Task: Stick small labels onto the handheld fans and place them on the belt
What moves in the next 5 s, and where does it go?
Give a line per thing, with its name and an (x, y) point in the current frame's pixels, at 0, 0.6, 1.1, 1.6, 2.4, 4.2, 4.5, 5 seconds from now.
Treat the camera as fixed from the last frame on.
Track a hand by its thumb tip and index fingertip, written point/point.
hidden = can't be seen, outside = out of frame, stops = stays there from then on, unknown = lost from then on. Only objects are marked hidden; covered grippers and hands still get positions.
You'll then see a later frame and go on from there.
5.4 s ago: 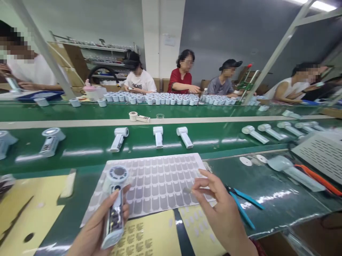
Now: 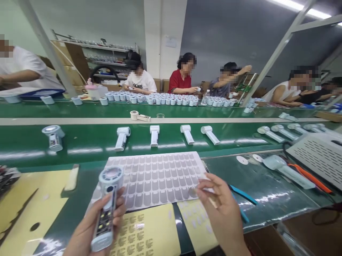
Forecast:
light blue handheld fan: (107, 206) (117, 210) (117, 209) (112, 216) (128, 208) (116, 135) stops
light blue handheld fan: (53, 137) (53, 137) (53, 137) (53, 137) (53, 137) (87, 135) (89, 133) (115, 191)
left hand: (115, 199)/(120, 191) (129, 190)/(124, 195) (127, 192)/(123, 198) (127, 206)/(128, 204) (130, 195)/(138, 195) (100, 134)/(96, 134) (101, 138)/(98, 135) (122, 182)/(126, 178)
right hand: (198, 191)/(201, 179) (125, 232)/(132, 200) (125, 231)/(131, 199) (153, 217)/(153, 215) (144, 227)/(147, 231) (194, 156)/(190, 149) (194, 155)/(192, 147) (137, 206)/(147, 182)

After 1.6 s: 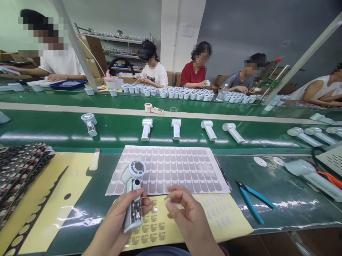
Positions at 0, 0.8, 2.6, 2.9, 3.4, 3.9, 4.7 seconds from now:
light blue handheld fan: (134, 195) (147, 190) (136, 123) stops
light blue handheld fan: (90, 124) (90, 124) (106, 123) (109, 120) (133, 174) (130, 186) (134, 188)
left hand: (143, 189)/(144, 188) (147, 179)/(153, 181) (117, 122)/(114, 122) (119, 126)/(117, 123) (139, 168)/(142, 164) (141, 174)/(134, 176) (140, 183)/(139, 177)
right hand: (167, 202)/(167, 201) (160, 209)/(163, 213) (206, 151)/(203, 144) (207, 150)/(205, 143) (156, 190)/(163, 170) (137, 206)/(144, 180) (134, 208)/(150, 169)

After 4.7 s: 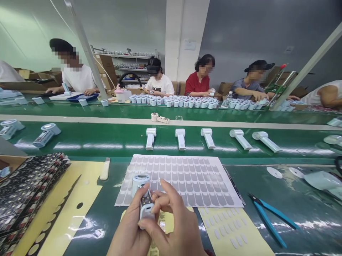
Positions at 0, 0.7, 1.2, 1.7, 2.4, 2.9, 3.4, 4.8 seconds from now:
light blue handheld fan: (144, 199) (143, 209) (147, 208) (157, 193) (161, 179) (179, 161) (189, 150) (151, 130)
left hand: (149, 194)/(148, 187) (154, 211)/(152, 207) (160, 210)/(156, 206) (149, 185)/(153, 182) (164, 189)/(159, 176) (172, 191)/(165, 167) (187, 177)/(179, 158) (149, 130)/(147, 131)
right hand: (145, 220)/(159, 179) (172, 249)/(172, 252) (177, 250)/(178, 255) (157, 215)/(157, 220) (160, 203)/(161, 208) (166, 184)/(171, 190) (176, 175)/(179, 179) (220, 175)/(213, 163)

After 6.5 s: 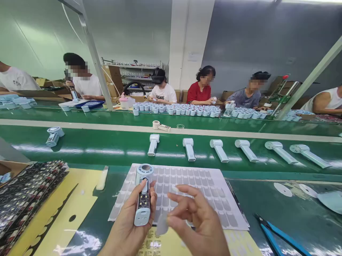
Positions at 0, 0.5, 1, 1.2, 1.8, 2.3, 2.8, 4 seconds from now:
light blue handheld fan: (143, 194) (137, 206) (137, 203) (137, 206) (135, 205) (136, 204) (133, 216) (144, 211)
left hand: (146, 186)/(152, 181) (142, 191)/(143, 193) (141, 191)/(143, 190) (143, 189)/(143, 192) (142, 189)/(143, 193) (142, 191)/(142, 194) (141, 205)/(145, 204) (144, 200)/(149, 194)
right hand: (165, 215)/(175, 190) (139, 227)/(149, 198) (149, 217)/(159, 194) (144, 221)/(153, 197) (142, 220)/(149, 197) (142, 223)/(150, 193) (166, 208)/(166, 195) (148, 233)/(148, 240)

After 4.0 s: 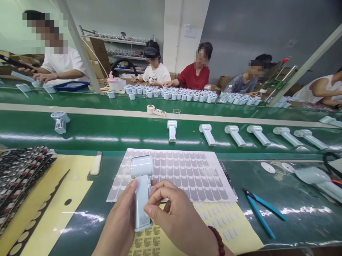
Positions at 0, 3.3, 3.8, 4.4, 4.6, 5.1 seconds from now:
light blue handheld fan: (142, 192) (146, 131) stops
light blue handheld fan: (60, 122) (126, 193) (137, 191) (134, 194) (135, 193) (139, 199)
left hand: (141, 182)/(145, 177) (130, 185)/(132, 175) (141, 180)/(143, 179) (140, 179)/(141, 179) (139, 180)/(141, 180) (142, 190)/(146, 184)
right hand: (147, 211)/(147, 217) (219, 170)/(219, 160) (148, 221)/(152, 185) (144, 213)/(150, 180) (143, 212)/(149, 180) (141, 212)/(151, 174)

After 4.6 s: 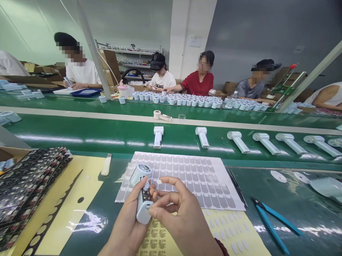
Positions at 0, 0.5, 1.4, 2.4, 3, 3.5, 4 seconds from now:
light blue handheld fan: (143, 193) (148, 199) (140, 210) (153, 192) (159, 187) (149, 137) (146, 132)
left hand: (146, 182)/(148, 182) (149, 191)/(153, 186) (152, 206)/(152, 199) (149, 180)/(157, 178) (170, 197)/(167, 178) (153, 143)/(151, 139) (149, 133)/(148, 129)
right hand: (152, 212)/(157, 182) (149, 212)/(159, 176) (167, 219)/(165, 226) (156, 212)/(158, 216) (159, 203)/(163, 209) (191, 184)/(188, 191) (201, 180)/(194, 185)

